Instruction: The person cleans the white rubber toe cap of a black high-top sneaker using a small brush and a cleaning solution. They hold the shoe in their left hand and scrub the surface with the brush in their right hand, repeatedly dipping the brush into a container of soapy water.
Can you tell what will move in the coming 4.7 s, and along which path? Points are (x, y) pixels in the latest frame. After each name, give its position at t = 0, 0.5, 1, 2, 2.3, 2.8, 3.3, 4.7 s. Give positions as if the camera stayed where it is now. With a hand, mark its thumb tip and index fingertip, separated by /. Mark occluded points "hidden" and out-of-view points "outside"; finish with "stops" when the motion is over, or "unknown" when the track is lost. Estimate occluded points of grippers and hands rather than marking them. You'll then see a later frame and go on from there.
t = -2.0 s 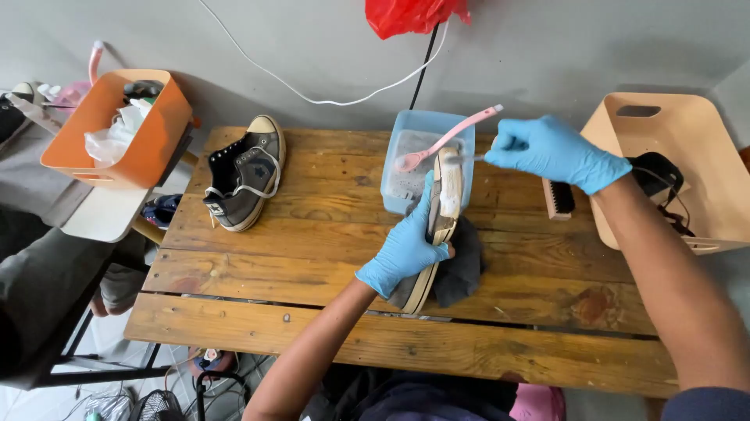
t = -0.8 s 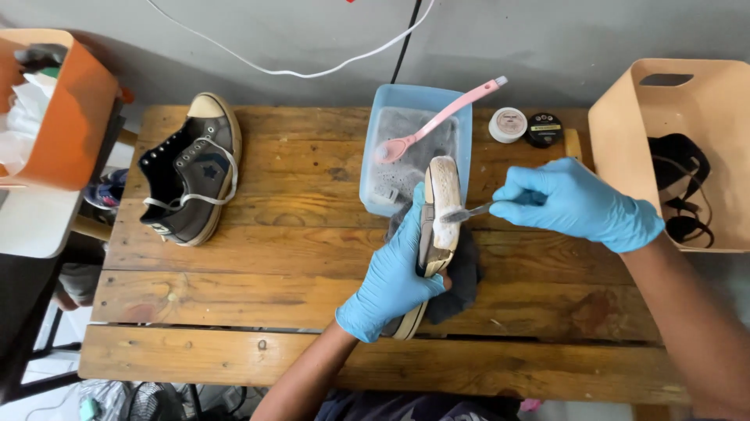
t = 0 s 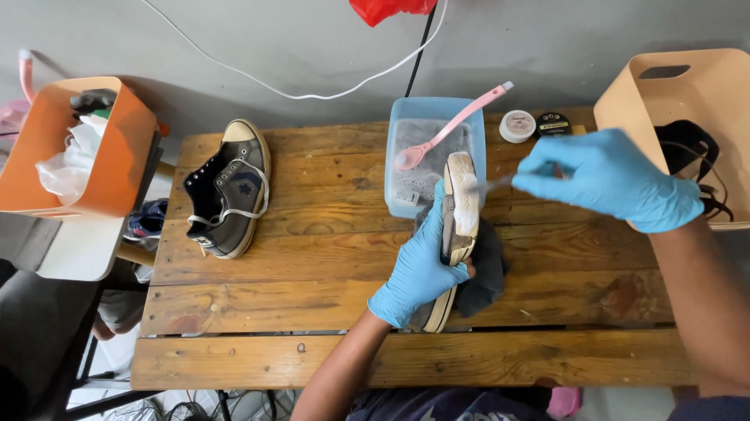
unlaced gray sneaker with blue star: (451, 242) (440, 248) (453, 247) (431, 240) (445, 247) (467, 251) (473, 254) (448, 224)
small clear toothbrush: (496, 182) (505, 213) (511, 207) (474, 196) (503, 198) (528, 206) (536, 202) (492, 172)
left hand: (471, 269)/(440, 185) (490, 255)/(447, 160) (475, 269)/(469, 151) (441, 250)/(444, 158) (486, 265)/(461, 169) (518, 273)/(479, 171) (524, 284)/(486, 168) (456, 234)/(432, 247)
right hand: (521, 185)/(525, 177) (527, 208)/(521, 206) (525, 202)/(531, 198) (494, 190)/(495, 190) (525, 194)/(526, 194) (549, 208)/(552, 203) (551, 203)/(555, 200) (513, 168)/(506, 164)

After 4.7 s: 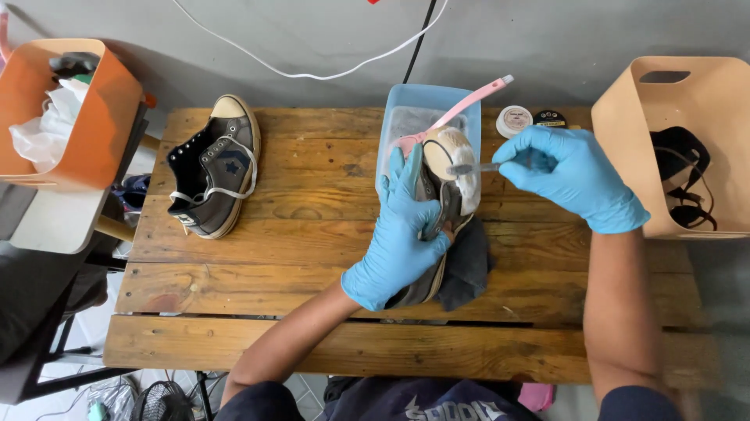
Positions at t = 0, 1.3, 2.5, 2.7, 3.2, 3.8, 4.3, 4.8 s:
unlaced gray sneaker with blue star: (437, 218) (410, 228) (405, 230) (405, 230) (405, 230) (414, 229) (421, 234) (427, 213)
small clear toothbrush: (485, 167) (451, 179) (465, 168) (466, 168) (459, 166) (477, 143) (502, 209) (509, 172)
left hand: (444, 228)/(419, 239) (435, 208)/(412, 211) unknown
right hand: (507, 165)/(501, 160) (462, 195)/(461, 188) (479, 175)/(478, 169) (482, 176)/(482, 170) (479, 179)/(476, 173) (494, 155)/(492, 146) (541, 202)/(527, 199) (533, 176)/(540, 183)

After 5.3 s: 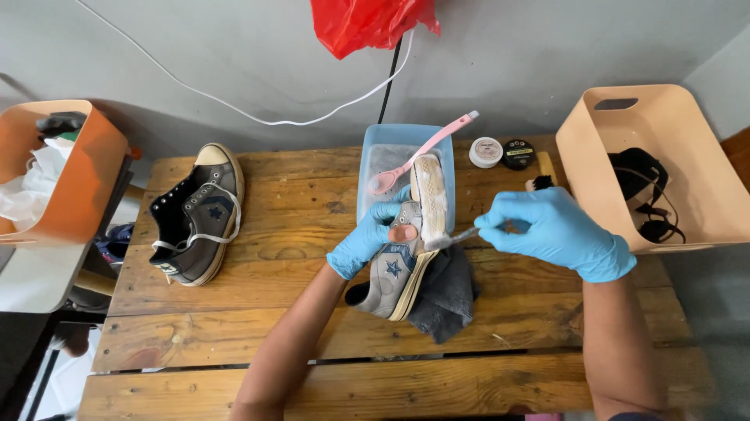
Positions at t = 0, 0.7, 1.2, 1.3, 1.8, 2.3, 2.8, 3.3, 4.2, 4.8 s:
unlaced gray sneaker with blue star: (405, 243) (412, 245) (408, 241) (410, 241) (427, 249) (428, 256) (420, 250) (417, 248) stops
small clear toothbrush: (464, 234) (468, 207) (472, 223) (476, 204) (486, 212) (496, 191) (481, 211) (478, 206) (474, 234) (468, 229)
left hand: (416, 232)/(415, 225) (420, 230)/(408, 232) (419, 228)/(382, 228) (417, 230)/(390, 229) (441, 243)/(411, 252) (442, 243)/(432, 239) (432, 239)/(406, 245) (428, 235)/(414, 237) (425, 233)/(432, 208) (424, 233)/(430, 223)
right hand: (489, 212)/(498, 220) (486, 213)/(490, 215) (495, 216)/(501, 216) (494, 212)/(496, 209) (513, 201)/(512, 200) (517, 202)/(520, 200) (502, 213)/(513, 218) (504, 214)/(498, 206) (498, 220)/(500, 219) (491, 224)/(495, 227)

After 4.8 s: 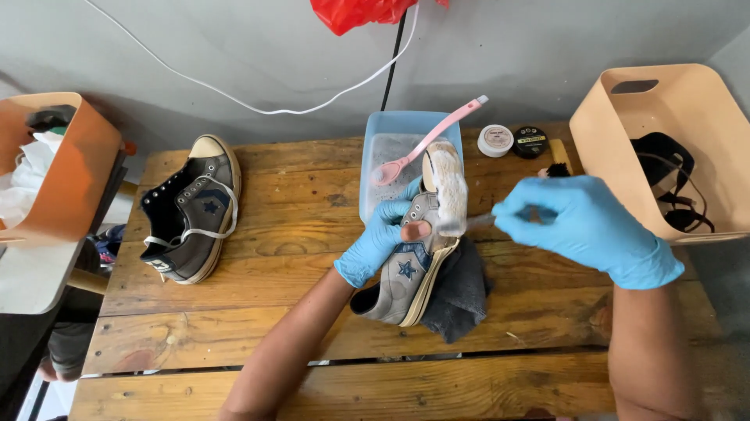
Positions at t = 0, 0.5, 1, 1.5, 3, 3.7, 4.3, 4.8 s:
unlaced gray sneaker with blue star: (418, 240) (419, 239) (419, 241) (424, 243) (436, 249) (428, 243) (421, 245) (417, 242)
small clear toothbrush: (479, 220) (483, 230) (488, 205) (489, 176) (506, 193) (489, 202) (488, 213) (499, 190)
left hand: (430, 226)/(436, 215) (429, 225)/(431, 208) (428, 226)/(412, 231) (437, 229)/(434, 229) (452, 234)/(413, 243) (438, 228)/(414, 217) (431, 227)/(397, 234) (428, 226)/(394, 230)
right hand: (505, 214)/(509, 217) (508, 215)/(512, 214) (513, 200)/(516, 201) (521, 175)/(524, 178) (533, 185)/(541, 192) (515, 211)/(521, 211) (513, 220)/(522, 223) (517, 197)/(517, 198)

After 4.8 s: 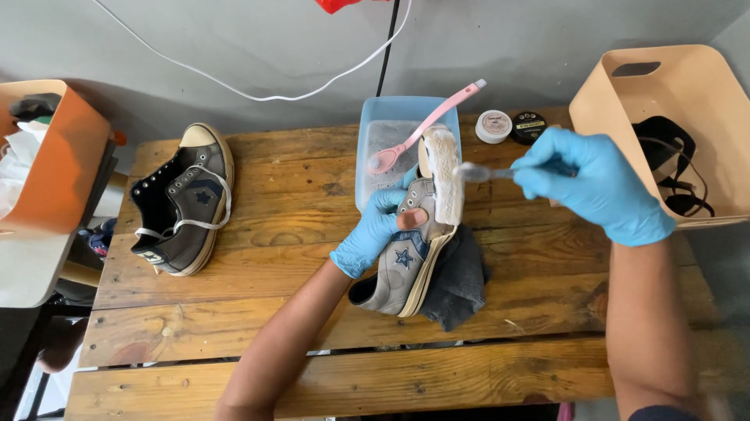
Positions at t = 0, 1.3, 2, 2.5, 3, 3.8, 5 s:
small clear toothbrush: (498, 173) (483, 167) (501, 146) (493, 178) (489, 142) (487, 161) (477, 213)
left hand: (426, 212)/(391, 217) (427, 211)/(422, 210) (440, 214)/(440, 206) (432, 211)/(433, 166) (433, 214)/(424, 202) (440, 214)/(411, 228) (428, 211)/(421, 190)
right hand: (517, 181)/(518, 181) (508, 157)/(505, 173) (535, 148)/(518, 140) (528, 170)/(507, 167) (522, 151)/(507, 141) (509, 164)/(516, 162) (499, 196)/(507, 199)

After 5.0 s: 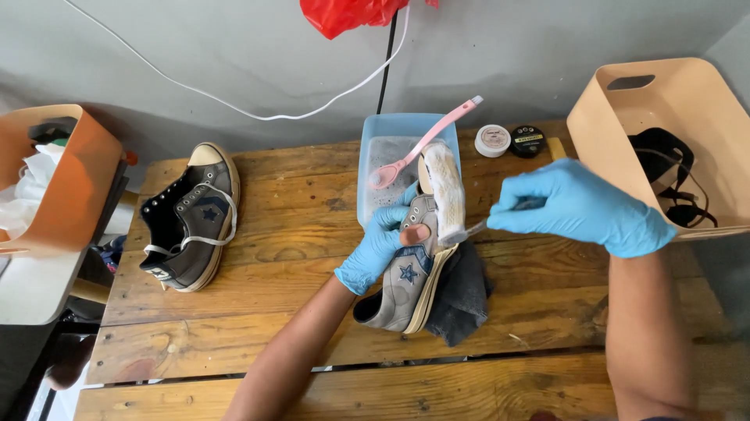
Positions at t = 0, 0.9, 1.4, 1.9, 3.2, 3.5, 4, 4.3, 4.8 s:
small clear toothbrush: (476, 228) (475, 221) (478, 160) (477, 200) (472, 219) (473, 178) (468, 206) (473, 176) (472, 185)
left hand: (427, 227)/(421, 206) (428, 226)/(404, 230) (437, 227)/(434, 224) (421, 228)/(419, 222) (428, 229)/(398, 239) (428, 230)/(399, 242) (428, 229)/(410, 239) (430, 227)/(410, 238) (428, 227)/(413, 231)
right hand: (496, 211)/(505, 214) (495, 200)/(503, 201) (495, 172)/(505, 177) (497, 186)/(508, 184) (494, 211)/(509, 212) (495, 193)/(500, 191) (491, 192)/(500, 193) (497, 180)/(506, 182) (492, 182)/(509, 183)

